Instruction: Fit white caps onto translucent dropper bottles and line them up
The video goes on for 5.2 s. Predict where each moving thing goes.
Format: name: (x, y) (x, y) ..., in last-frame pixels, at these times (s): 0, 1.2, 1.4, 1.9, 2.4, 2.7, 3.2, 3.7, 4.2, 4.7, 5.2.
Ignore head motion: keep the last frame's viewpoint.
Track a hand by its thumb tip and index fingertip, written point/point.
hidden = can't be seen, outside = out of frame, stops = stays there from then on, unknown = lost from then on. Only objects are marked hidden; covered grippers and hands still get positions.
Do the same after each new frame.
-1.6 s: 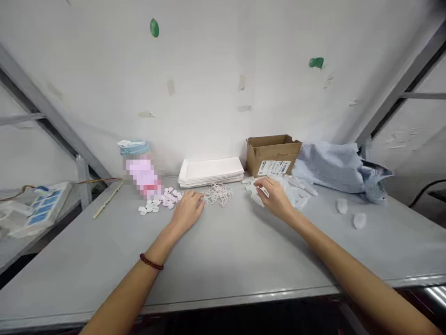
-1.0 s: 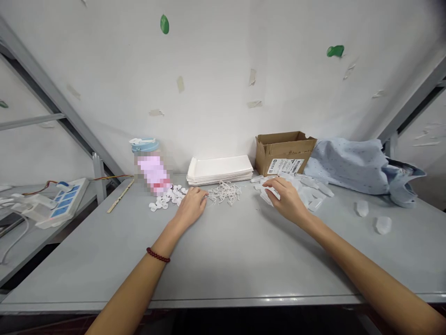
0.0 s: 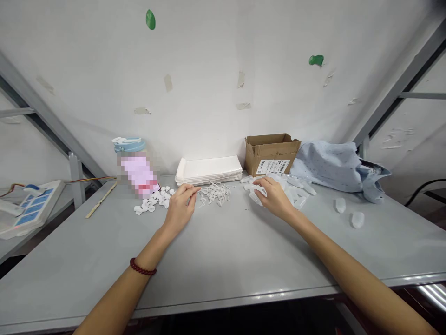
translucent dropper bottle: (258, 193) (232, 204) (230, 207) (229, 212) (229, 209) (230, 212) (229, 211) (233, 215) stops
white cap with thin strap: (197, 189) (214, 199) (215, 202) (218, 206) (217, 208) (218, 208) (218, 207) (224, 206) (225, 202) (227, 201) (223, 204)
left hand: (195, 193)/(203, 190) (222, 205)/(219, 200) (223, 206)/(219, 201) (227, 210)/(228, 207) (226, 209)/(226, 210) (225, 207)/(229, 208) (225, 210)/(227, 210) (227, 215)/(229, 205) (226, 214)/(231, 207) (226, 218)/(235, 208) (220, 208)/(227, 204)
right hand: (257, 190)/(253, 187) (237, 208)/(241, 205) (234, 211)/(239, 210) (229, 220)/(229, 205) (231, 216)/(228, 205) (231, 218)/(228, 207) (230, 218)/(227, 206) (234, 215)/(226, 210) (234, 214)/(227, 206) (236, 208)/(229, 204) (235, 208)/(228, 205)

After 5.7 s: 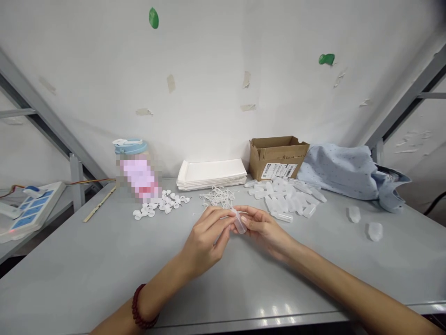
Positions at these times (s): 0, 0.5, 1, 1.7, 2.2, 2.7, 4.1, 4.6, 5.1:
translucent dropper bottle: (239, 222) (239, 220) (240, 221) (235, 224) (239, 227) (237, 229) (163, 235) (138, 244) (137, 240)
white cap with thin strap: (233, 211) (232, 206) (235, 207) (235, 209) (234, 207) (237, 213) (162, 220) hidden hidden
left hand: (228, 226)/(242, 224) (227, 220)/(234, 210) (232, 227)/(241, 213) (237, 234)/(238, 212) (238, 237)/(238, 212) (233, 236)/(240, 216) (166, 245)/(168, 223) (138, 252)/(145, 233) (136, 256)/(148, 229)
right hand: (241, 217)/(232, 210) (242, 216)/(233, 211) (242, 216)/(236, 204) (235, 223)/(238, 213) (241, 216)/(231, 216) (234, 223)/(228, 221) (231, 231)/(227, 220) (231, 225)/(229, 218) (234, 227)/(231, 219)

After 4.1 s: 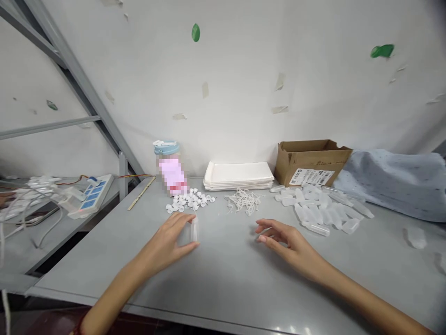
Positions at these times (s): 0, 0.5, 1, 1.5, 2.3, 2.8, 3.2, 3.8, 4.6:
translucent dropper bottle: (194, 231) (171, 235) stops
translucent dropper bottle: (317, 229) (317, 229) (317, 229) hidden hidden hidden hidden (313, 221) (273, 230)
white cap with thin strap: (194, 216) hidden hidden hidden hidden hidden (181, 219) stops
white cap with thin strap: hidden hidden hidden hidden hidden hidden hidden (240, 213) (256, 221)
left hand: (196, 240)/(198, 220) (172, 243)/(177, 226) (170, 246)/(179, 222) (167, 250)/(178, 225) (186, 214)/(186, 207) (224, 212)/(225, 210) (231, 202)/(231, 206) (248, 208)/(243, 207) (264, 223)/(263, 221)
right hand: (260, 236)/(254, 224) (260, 230)/(256, 222) (263, 232)/(258, 223) (272, 237)/(265, 221) (275, 221)/(270, 212) (285, 215)/(280, 207) (311, 214)/(296, 212) (325, 231)/(319, 233) (273, 236)/(268, 229)

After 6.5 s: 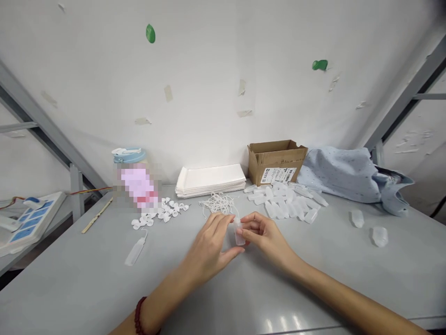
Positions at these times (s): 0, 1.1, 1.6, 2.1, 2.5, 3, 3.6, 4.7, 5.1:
translucent dropper bottle: (239, 234) (234, 241) (234, 241) (231, 245) (190, 253) (143, 252) (142, 251) stops
white cap with thin strap: (236, 218) (232, 224) (233, 224) (230, 226) (190, 231) hidden hidden hidden (148, 233)
left hand: (240, 247)/(239, 219) (234, 252)/(236, 230) (236, 251)/(237, 228) (232, 256)/(233, 233) (190, 265)/(194, 239) (141, 263)/(150, 241) (139, 264)/(150, 241) (172, 239)/(172, 220) (199, 204)/(203, 205)
right hand: (237, 229)/(241, 224) (233, 238)/(237, 230) (233, 237)/(236, 232) (231, 240)/(232, 235) (227, 266)/(220, 246) (231, 251)/(226, 244) (230, 250)/(226, 244) (242, 223)/(238, 218) (262, 205)/(254, 199)

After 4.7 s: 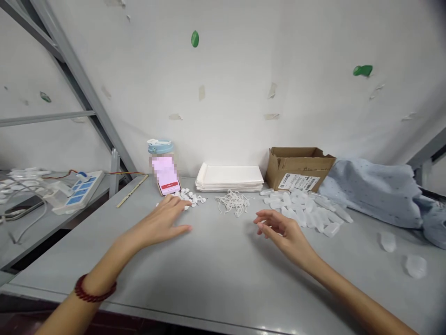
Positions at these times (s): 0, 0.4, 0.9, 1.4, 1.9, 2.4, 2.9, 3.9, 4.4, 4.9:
translucent dropper bottle: hidden hidden hidden hidden hidden hidden (266, 211) (258, 220) (251, 232) (250, 237)
white cap with thin strap: hidden hidden (217, 196) (213, 193) (216, 196) (218, 192) (223, 192) (228, 201) (240, 209) (242, 213)
left hand: (191, 226)/(192, 209) (216, 199)/(219, 201) (219, 197)/(219, 203) (218, 193)/(218, 198) (221, 192)/(219, 198) (222, 193)/(222, 193) (225, 195)/(224, 195) (231, 201)/(229, 206) (241, 205)/(242, 210) (245, 209)/(245, 214)
right hand: (260, 222)/(255, 217) (280, 210)/(272, 203) (285, 213)/(267, 205) (279, 199)/(263, 193) (272, 195)/(263, 192) (268, 198)/(262, 197) (265, 214)/(260, 208) (257, 223)/(251, 216) (250, 237)/(244, 230) (249, 236)/(245, 229)

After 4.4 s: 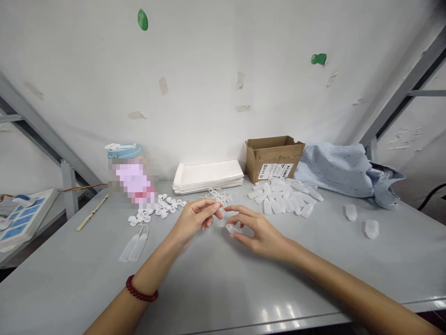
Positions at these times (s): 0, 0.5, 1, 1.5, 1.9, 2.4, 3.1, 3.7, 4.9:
translucent dropper bottle: (233, 229) (232, 236) (234, 230) (237, 211) (235, 217) (232, 217) (234, 222) (236, 222) (145, 247)
white cap with thin strap: (220, 208) (222, 212) (204, 198) (215, 197) (220, 202) (221, 208) (226, 211) (233, 208) (150, 226)
left hand: (220, 204)/(223, 209) (224, 207)/(225, 213) (209, 196)/(209, 200) (218, 200)/(221, 204) (220, 201)/(223, 205) (221, 201)/(223, 205) (228, 212)/(231, 214) (237, 235)/(240, 210) (140, 258)/(152, 240)
right hand: (234, 235)/(227, 229) (230, 235)/(227, 228) (229, 228)/(227, 224) (235, 214)/(229, 209) (232, 218)/(225, 213) (232, 219)/(226, 210) (230, 220)/(228, 214) (238, 212)/(229, 210) (220, 235)/(219, 236)

